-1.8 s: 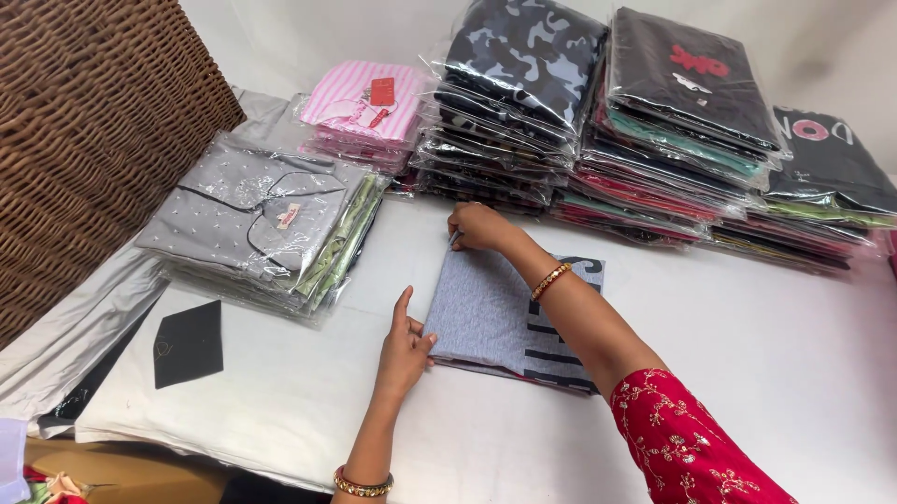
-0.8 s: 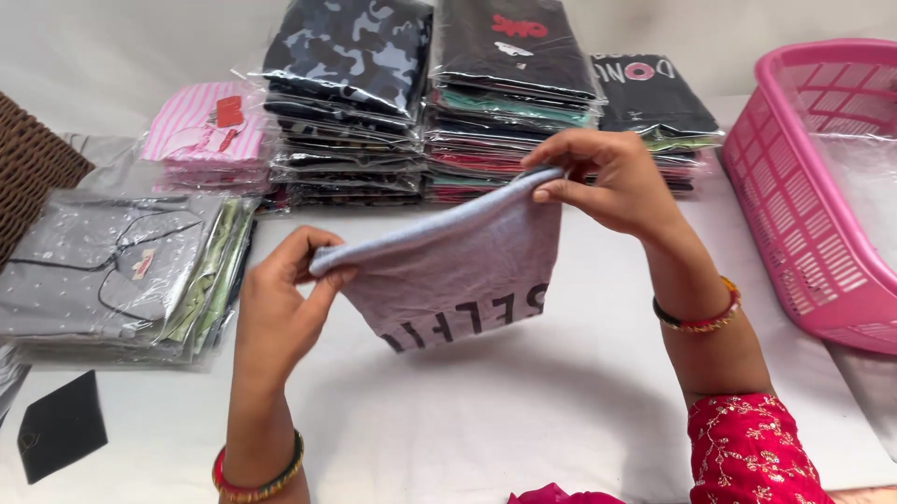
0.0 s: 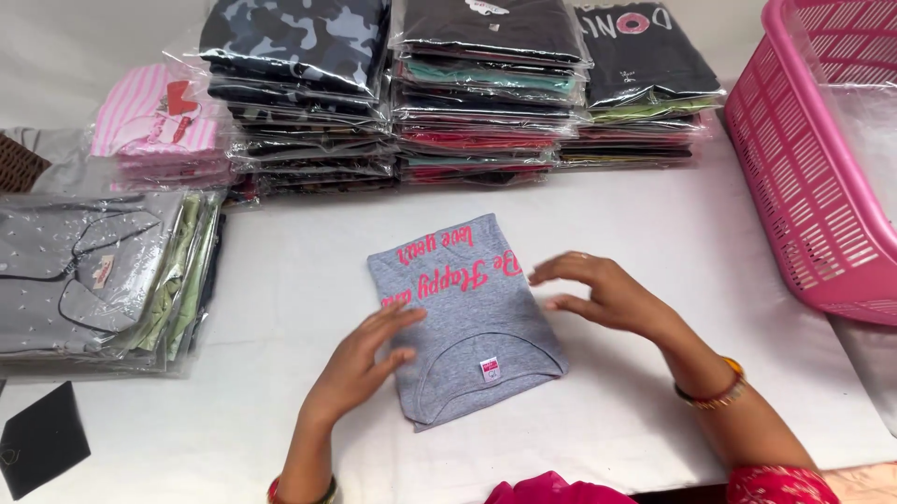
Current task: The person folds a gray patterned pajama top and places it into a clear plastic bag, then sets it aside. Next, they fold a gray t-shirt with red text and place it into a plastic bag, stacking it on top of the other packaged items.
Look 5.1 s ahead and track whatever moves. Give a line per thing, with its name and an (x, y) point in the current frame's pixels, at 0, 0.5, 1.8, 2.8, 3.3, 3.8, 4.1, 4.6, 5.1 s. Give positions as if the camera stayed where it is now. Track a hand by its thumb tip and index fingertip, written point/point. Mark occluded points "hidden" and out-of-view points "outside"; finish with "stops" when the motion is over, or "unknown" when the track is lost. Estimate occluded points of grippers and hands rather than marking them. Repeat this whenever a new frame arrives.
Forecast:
clear plastic bag: hidden hidden hidden hidden hidden hidden hidden outside (567, 237)
left hand: (417, 356)/(421, 314) (454, 295)/(441, 250) (480, 475)/(474, 394) unknown
right hand: (546, 308)/(532, 284) (475, 264)/(467, 224) (541, 394)/(514, 332) (513, 302)/(506, 269) (744, 206)/(767, 179) unknown

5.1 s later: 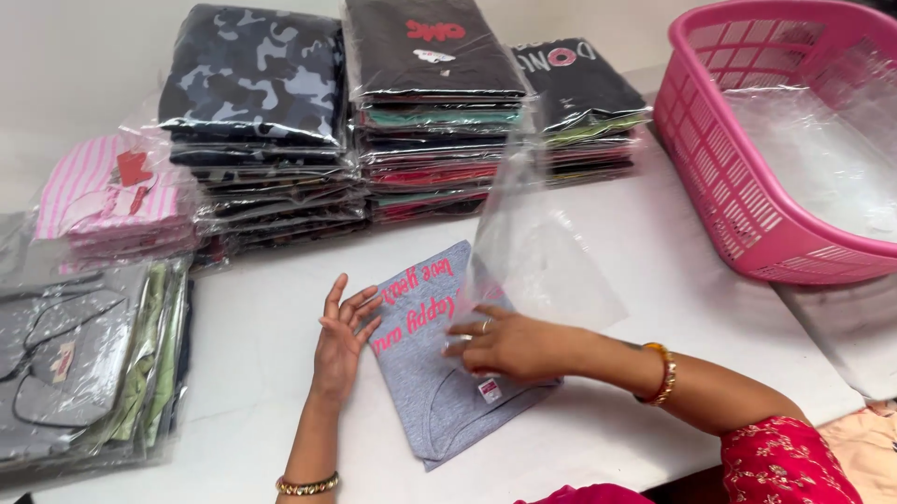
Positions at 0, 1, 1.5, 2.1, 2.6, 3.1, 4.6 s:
gray t-shirt with red text: (455, 350) (455, 350) (456, 341) (452, 336) (458, 338) (478, 327) (512, 304)
clear plastic bag: (544, 255) (269, 406) (269, 406) (269, 406) (269, 406) (269, 406) (350, 334)
left hand: (334, 320)/(353, 279) (249, 359)/(202, 318) (434, 432)/(445, 383) (420, 408)/(393, 364) (422, 397)/(393, 364) (491, 354)/(450, 301) (433, 350)/(434, 308)
right hand: (481, 371)/(486, 366) (526, 313)/(522, 277) (505, 342)/(500, 282) (503, 337)/(493, 286) (498, 326)/(477, 281) (483, 336)/(463, 291) (536, 318)/(511, 278)

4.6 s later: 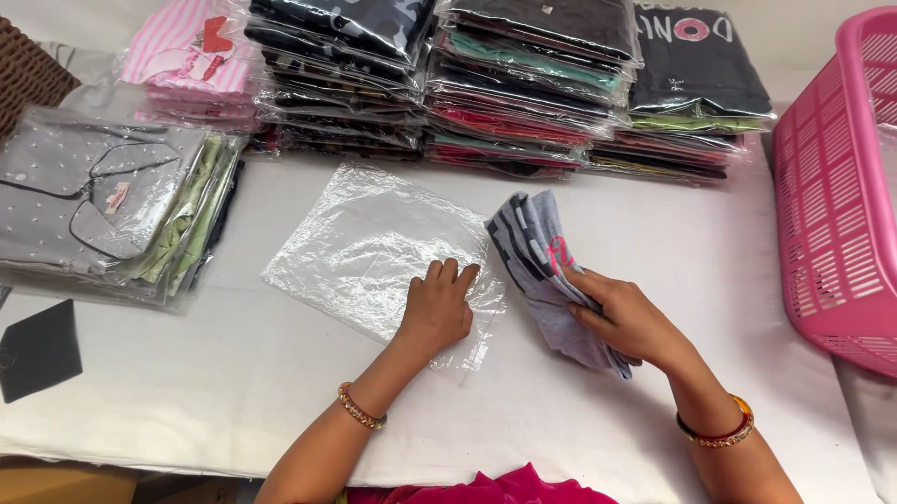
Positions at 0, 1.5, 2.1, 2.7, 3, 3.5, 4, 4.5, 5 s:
gray t-shirt with red text: (554, 287) (489, 271) (486, 268) (488, 270) (503, 288) (498, 287) (510, 284) stops
clear plastic bag: (392, 263) (388, 256) (391, 252) (397, 250) (397, 248) (401, 250) (409, 250) (420, 245) (423, 248)
left hand: (462, 306)/(475, 268) (471, 314)/(496, 277) (480, 311)/(500, 269) (482, 315)/(501, 270) (485, 313)/(506, 275) (487, 322)/(512, 284) (490, 325)/(516, 285) (502, 327)/(524, 300) (506, 331)/(527, 307)
right hand: (573, 309)/(561, 262) (518, 319)/(503, 282) (513, 331)/(505, 308) (504, 326)/(508, 310) (504, 319)/(497, 307) (446, 306)/(422, 284) (478, 290)/(461, 262) (474, 298)/(450, 263) (451, 313)/(424, 281)

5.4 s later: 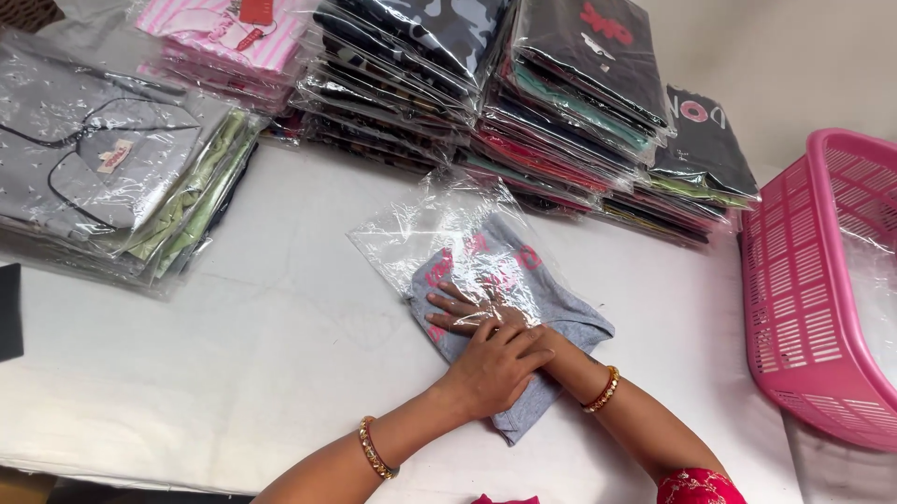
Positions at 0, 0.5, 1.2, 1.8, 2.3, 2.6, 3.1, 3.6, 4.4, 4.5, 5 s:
gray t-shirt with red text: (507, 315) (488, 278) (475, 287) (495, 334) (507, 365) (513, 366) (510, 363) (510, 359) (507, 364) (509, 351) (482, 315)
clear plastic bag: (455, 259) (469, 275) (481, 292) (493, 335) (502, 323) (498, 337) (490, 318) (487, 314) (489, 320) (491, 313) (498, 335)
left hand: (531, 382)/(550, 354) (533, 384)/(551, 359) (498, 447)/(529, 430) (506, 476)/(510, 476) (532, 422)/(545, 409) (539, 399)/(552, 392) (533, 390)/(550, 382) (531, 392)/(551, 382) (527, 393)/(537, 387) (527, 390)/(540, 384) (395, 264)/(397, 249)
right hand: (462, 356)/(431, 328) (453, 314)/(444, 265) (440, 315)/(445, 278) (453, 372)/(442, 319) (473, 370)/(455, 332) (443, 358)/(430, 321) (418, 326)/(406, 302) (431, 318)/(412, 307) (455, 359)/(436, 323) (459, 358)/(441, 318) (427, 324)/(421, 279)

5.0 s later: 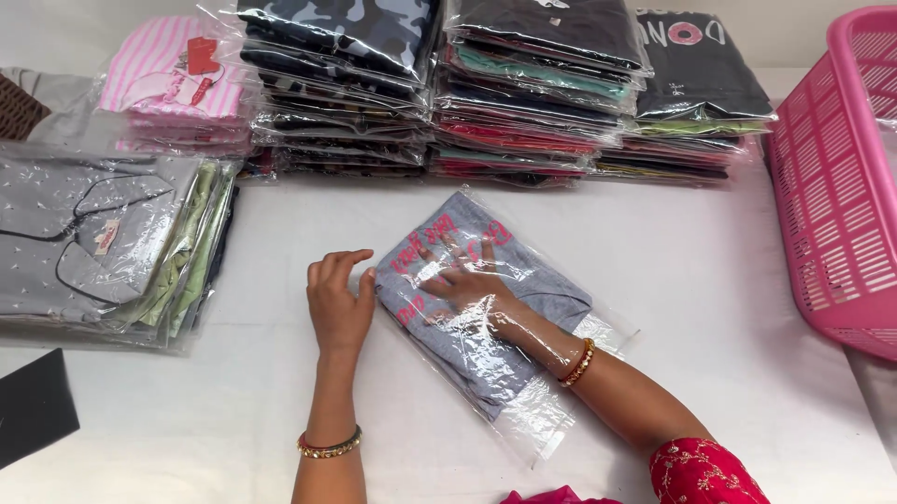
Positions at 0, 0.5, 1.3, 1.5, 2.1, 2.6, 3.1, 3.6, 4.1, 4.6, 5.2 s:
left hand: (375, 272)/(374, 257) (357, 272)/(353, 252) (368, 272)/(364, 252) (368, 270)/(364, 252) (370, 270)/(364, 254) (371, 269)/(366, 255) (371, 268)/(366, 255) (364, 264)/(358, 253) (360, 277)/(358, 259) (357, 279)/(357, 264) (419, 281)/(415, 251)
right hand: (427, 321)/(413, 278) (431, 328)/(417, 290) (416, 308)/(393, 276) (411, 321)/(382, 305) (412, 301)/(401, 270) (417, 294)/(411, 284) (415, 292)/(392, 275) (406, 312)/(385, 292) (435, 350)/(414, 309) (436, 352)/(414, 314) (470, 370)/(446, 326)

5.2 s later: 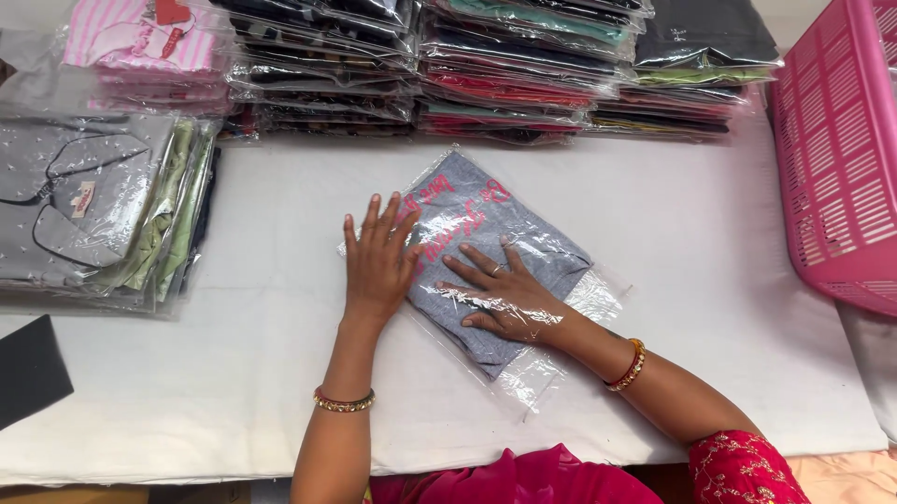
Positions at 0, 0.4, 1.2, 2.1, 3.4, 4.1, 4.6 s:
gray t-shirt with red text: (474, 263) (474, 263) (474, 263) (474, 263) (474, 263) (474, 263) (457, 245)
clear plastic bag: (484, 276) (484, 276) (484, 276) (466, 266) (450, 249) (453, 252) (453, 244)
left hand: (412, 240)/(407, 210) (435, 275)/(423, 228) (379, 230)/(363, 190) (410, 365)/(397, 352) (389, 358)/(389, 341) (365, 375)/(353, 340) (391, 327)/(359, 292)
right hand: (464, 329)/(440, 286) (588, 322)/(569, 292) (589, 327)/(574, 285) (587, 298)/(575, 280) (569, 308)/(561, 289) (576, 313)/(568, 286) (553, 279)/(545, 256)

